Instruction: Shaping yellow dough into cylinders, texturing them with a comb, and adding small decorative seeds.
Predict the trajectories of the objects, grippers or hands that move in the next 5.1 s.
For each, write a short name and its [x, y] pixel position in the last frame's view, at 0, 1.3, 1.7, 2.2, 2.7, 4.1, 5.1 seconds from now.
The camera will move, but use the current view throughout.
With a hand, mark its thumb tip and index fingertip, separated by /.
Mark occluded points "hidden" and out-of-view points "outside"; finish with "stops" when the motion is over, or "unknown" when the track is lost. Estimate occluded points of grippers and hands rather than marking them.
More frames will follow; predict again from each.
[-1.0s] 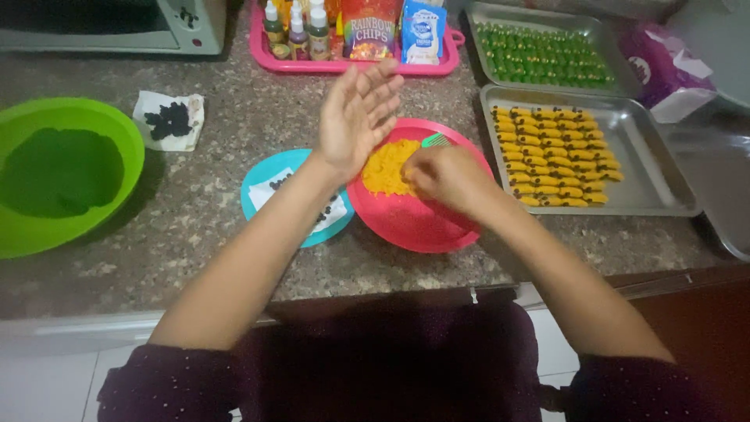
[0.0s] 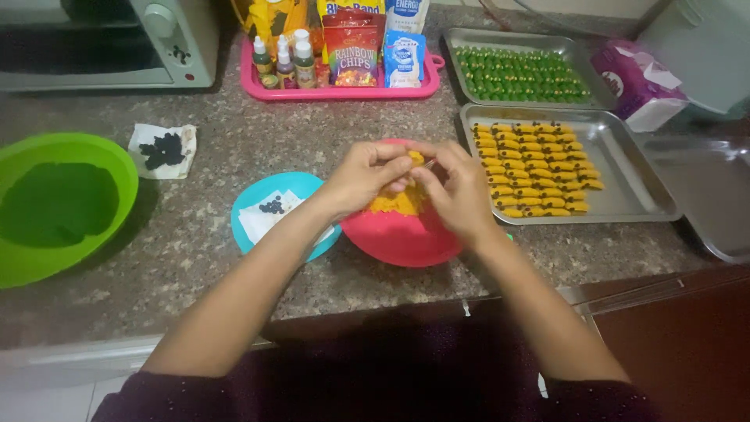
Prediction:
small yellow dough piece: [415, 157] hidden hidden hidden [354, 174] [355, 175] [351, 170]
left hand: [413, 163]/[417, 153] [360, 106]/[407, 106] [349, 124]/[402, 110] [333, 132]/[376, 107] [315, 116]/[376, 101] [316, 118]/[382, 107] [307, 119]/[362, 106]
right hand: [411, 168]/[410, 147] [344, 194]/[310, 108] [331, 226]/[294, 120] [323, 194]/[277, 113] [339, 112]/[317, 50] [362, 90]/[334, 47] [346, 184]/[352, 163]

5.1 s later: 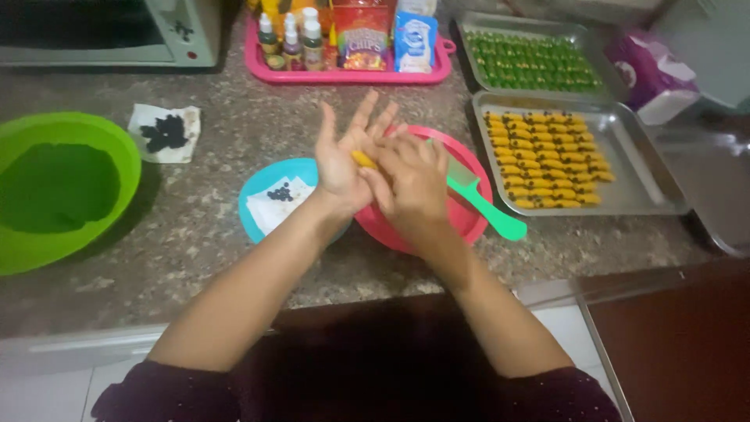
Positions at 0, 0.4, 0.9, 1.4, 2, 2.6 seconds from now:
small yellow dough piece: [364, 159] [491, 176] [496, 172] [452, 158] [414, 156] hidden
green plastic comb: [477, 198] [466, 187] [471, 177] [441, 197] [401, 159] [390, 153]
left hand: [320, 105]/[376, 93] [379, 111]/[381, 129] [403, 133]/[392, 116] [401, 136]/[417, 136] [400, 134]/[408, 135] [388, 129]/[403, 117]
right hand: [359, 173]/[366, 152] [485, 185]/[498, 180] [493, 179]/[502, 173] [453, 160]/[447, 148] [410, 162]/[413, 145] [392, 116]/[380, 82]

